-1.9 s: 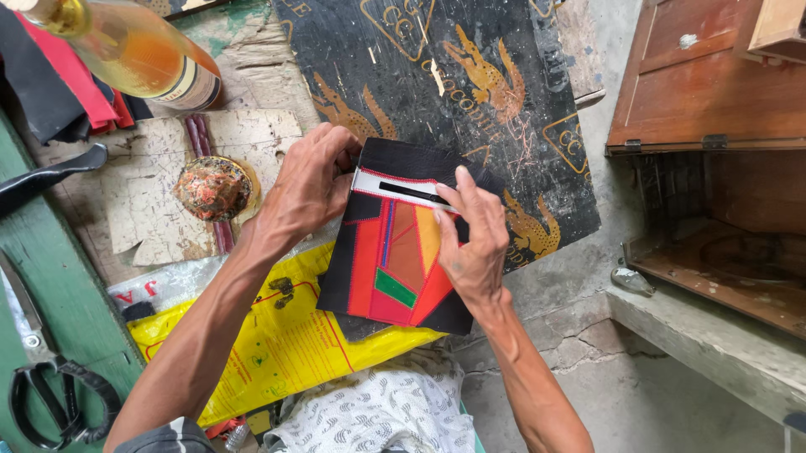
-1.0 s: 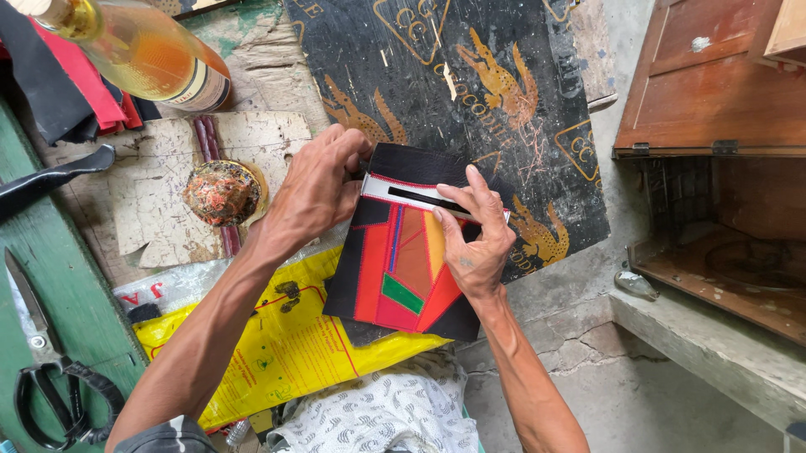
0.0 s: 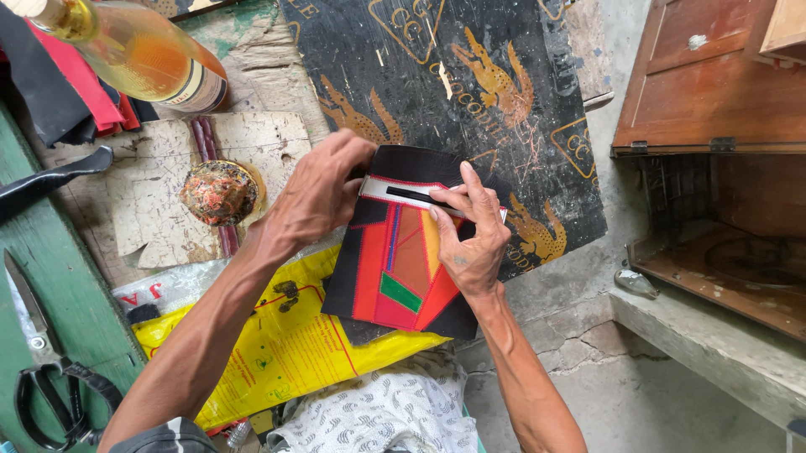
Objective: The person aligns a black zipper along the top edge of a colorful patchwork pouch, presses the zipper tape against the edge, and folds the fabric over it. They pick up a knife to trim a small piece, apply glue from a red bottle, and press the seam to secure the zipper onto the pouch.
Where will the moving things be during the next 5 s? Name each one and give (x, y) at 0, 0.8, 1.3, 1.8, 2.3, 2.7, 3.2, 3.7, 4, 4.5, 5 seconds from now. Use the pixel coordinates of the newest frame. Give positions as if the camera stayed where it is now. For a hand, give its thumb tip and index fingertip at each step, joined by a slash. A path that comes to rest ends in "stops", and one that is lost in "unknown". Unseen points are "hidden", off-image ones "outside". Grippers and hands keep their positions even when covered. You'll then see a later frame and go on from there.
patchwork pouch panel with orange, brown and green patches: (408, 242) (410, 240) (406, 239) (405, 239) (404, 240) (403, 242) (402, 246) (413, 251) (421, 251) (419, 257) (418, 262)
left hand: (366, 182)/(373, 161) (365, 177)/(367, 132) (358, 173)/(364, 131) (359, 175)/(364, 130) (357, 175)/(366, 128) (354, 178)/(365, 132) (369, 183)/(367, 178) (414, 215)/(426, 201) (443, 222)/(457, 210) (396, 189)/(401, 159) (393, 198)/(375, 173)
right hand: (433, 208)/(465, 161) (413, 206)/(441, 155) (407, 202)/(433, 154) (399, 199)/(420, 148) (392, 197)/(422, 142) (390, 197)/(421, 143) (414, 201)/(440, 151) (459, 212)/(479, 179) (480, 220)/(499, 194) (507, 225)/(544, 187) (490, 240)/(516, 191)

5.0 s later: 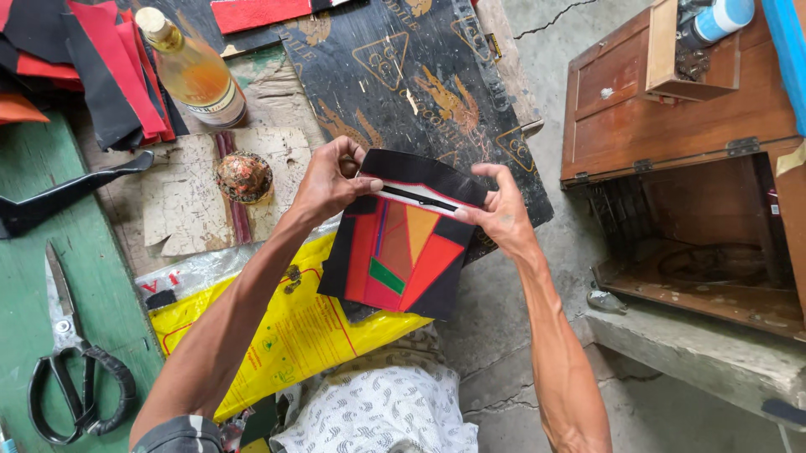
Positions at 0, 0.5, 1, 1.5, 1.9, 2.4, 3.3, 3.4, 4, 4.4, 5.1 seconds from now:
patchwork pouch panel with orange, brown and green patches: (403, 235) (472, 170) (427, 153) (422, 147) (422, 151) (423, 153) (424, 152) (423, 151) (423, 150) (421, 150) (427, 153)
left hand: (380, 181)/(364, 163) (396, 151)/(378, 127) (398, 206)/(401, 184) (410, 198)/(424, 173) (390, 185)/(402, 175) (366, 166)/(361, 161) (369, 164)/(372, 125) (362, 167)/(356, 130) (415, 245)/(420, 207) (372, 223)/(367, 182) (394, 215)/(384, 173)
right hand: (459, 213)/(474, 174) (548, 191)/(591, 146) (458, 219)/(477, 193) (430, 198)/(449, 165) (430, 200)/(447, 171) (455, 213)/(469, 192) (451, 205)/(470, 162) (453, 204)/(471, 162) (436, 235)/(434, 205) (444, 237)/(444, 205) (447, 213)/(457, 193)

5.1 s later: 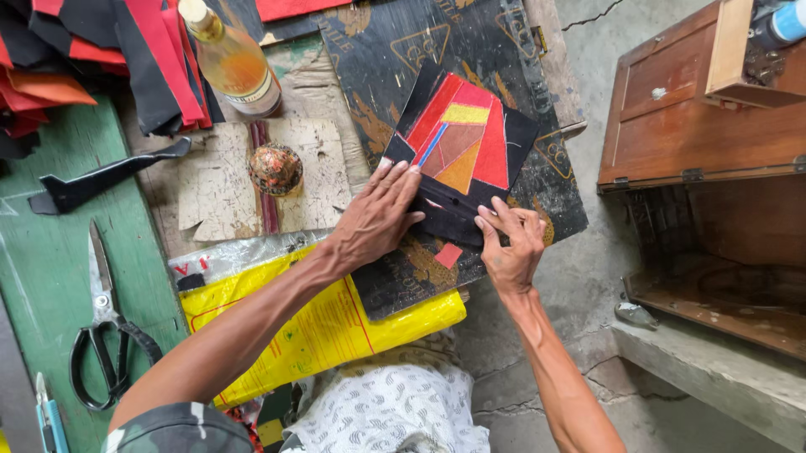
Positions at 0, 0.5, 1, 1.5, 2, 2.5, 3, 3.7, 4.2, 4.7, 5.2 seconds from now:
patchwork pouch panel with orange, brown and green patches: (461, 154) (456, 160) (457, 151) (563, 146) outside outside stops
black zipper: hidden outside outside outside outside outside outside (443, 171) (440, 187) (473, 208) (477, 207)
left hand: (422, 216)/(415, 172) (406, 225)/(404, 183) (412, 211)/(393, 160) (289, 351)/(332, 228) outside outside outside (437, 165)/(427, 149) (443, 221)/(451, 207) (470, 201)/(453, 206) (474, 204)/(459, 206)
right hand: (478, 217)/(490, 197) (470, 237)/(478, 204) (466, 250)/(448, 225) outside outside outside outside (449, 224)/(470, 186) (459, 221)/(481, 185) (493, 214)/(517, 174) (490, 213)/(504, 196)

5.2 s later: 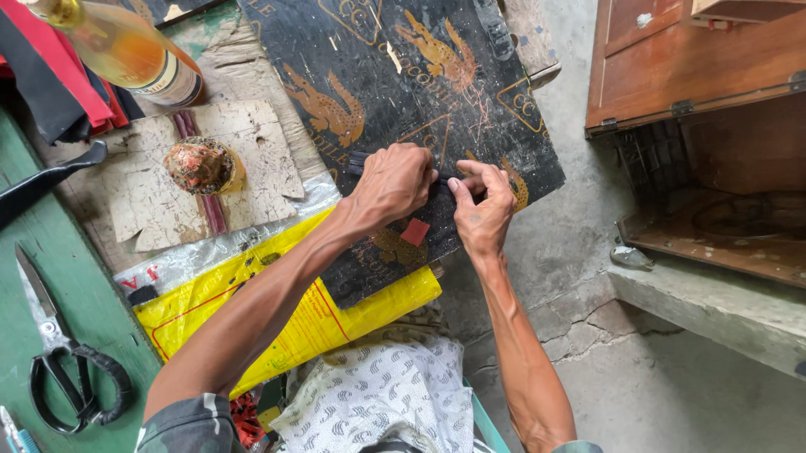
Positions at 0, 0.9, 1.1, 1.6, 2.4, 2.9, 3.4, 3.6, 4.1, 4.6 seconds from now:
black zipper: (441, 176) (418, 174) (407, 175) stops
patchwork pouch panel with red, yellow and black stripes: outside outside outside outside outside outside (348, 171) (408, 292) (392, 269) (390, 269)
left hand: (433, 175)/(418, 179) (391, 159)/(396, 145) (374, 155)/(374, 152) (384, 170)/(381, 166) outside outside unknown
right hand: (452, 183)/(464, 162) (439, 185)/(460, 147) (435, 186)/(460, 149) (432, 187)/(454, 148) (472, 174)/(492, 150) (467, 176)/(497, 150) (541, 196)/(557, 166) (558, 260)/(523, 224) (451, 248)/(487, 209) (455, 242)/(485, 205)

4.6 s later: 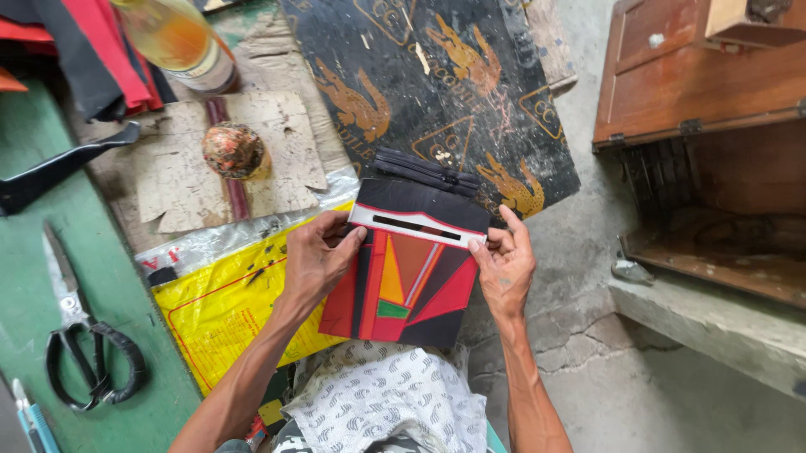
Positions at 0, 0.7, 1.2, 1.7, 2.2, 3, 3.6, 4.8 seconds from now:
patchwork pouch panel with red, yellow and black stripes: (405, 264) (406, 265) (418, 208) stops
left hand: (362, 231)/(361, 218) (381, 256)/(372, 236) (396, 191)/(388, 168) (396, 188)/(385, 168) (396, 188)/(381, 170) (395, 182)/(383, 169) (394, 184)/(384, 169) (369, 160)/(373, 148)
right hand: (473, 240)/(503, 206) (474, 241)/(503, 207) (484, 186)/(515, 146) (483, 183)/(515, 145) (483, 181)/(515, 144) (483, 181)/(510, 149) (470, 186)/(495, 152) (461, 181)/(490, 141)

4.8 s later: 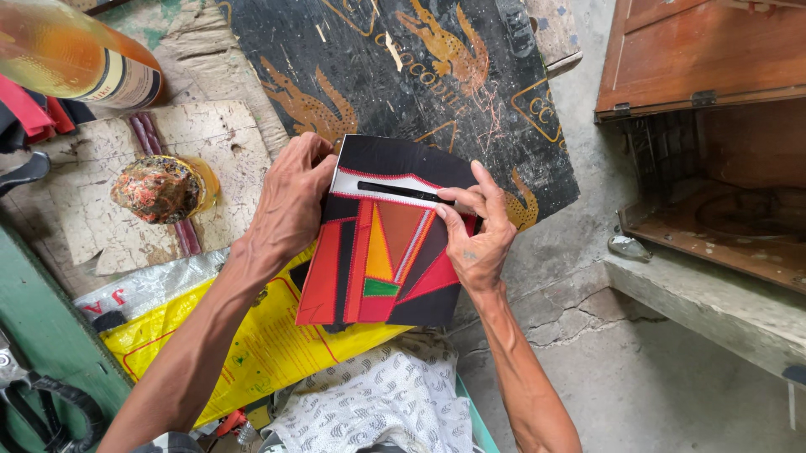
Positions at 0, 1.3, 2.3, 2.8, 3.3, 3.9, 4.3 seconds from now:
patchwork pouch panel with red, yellow and black stripes: (390, 234) (380, 231) stops
left hand: (333, 184)/(337, 170) (318, 173)/(324, 125) (319, 176)/(324, 121) (313, 172)/(322, 118) stops
right hand: (442, 205)/(475, 161) (418, 202)/(434, 154) (415, 197)/(414, 155) (390, 203)/(409, 151) (386, 198)/(401, 147) (384, 196)/(397, 141) (368, 194)/(391, 135)

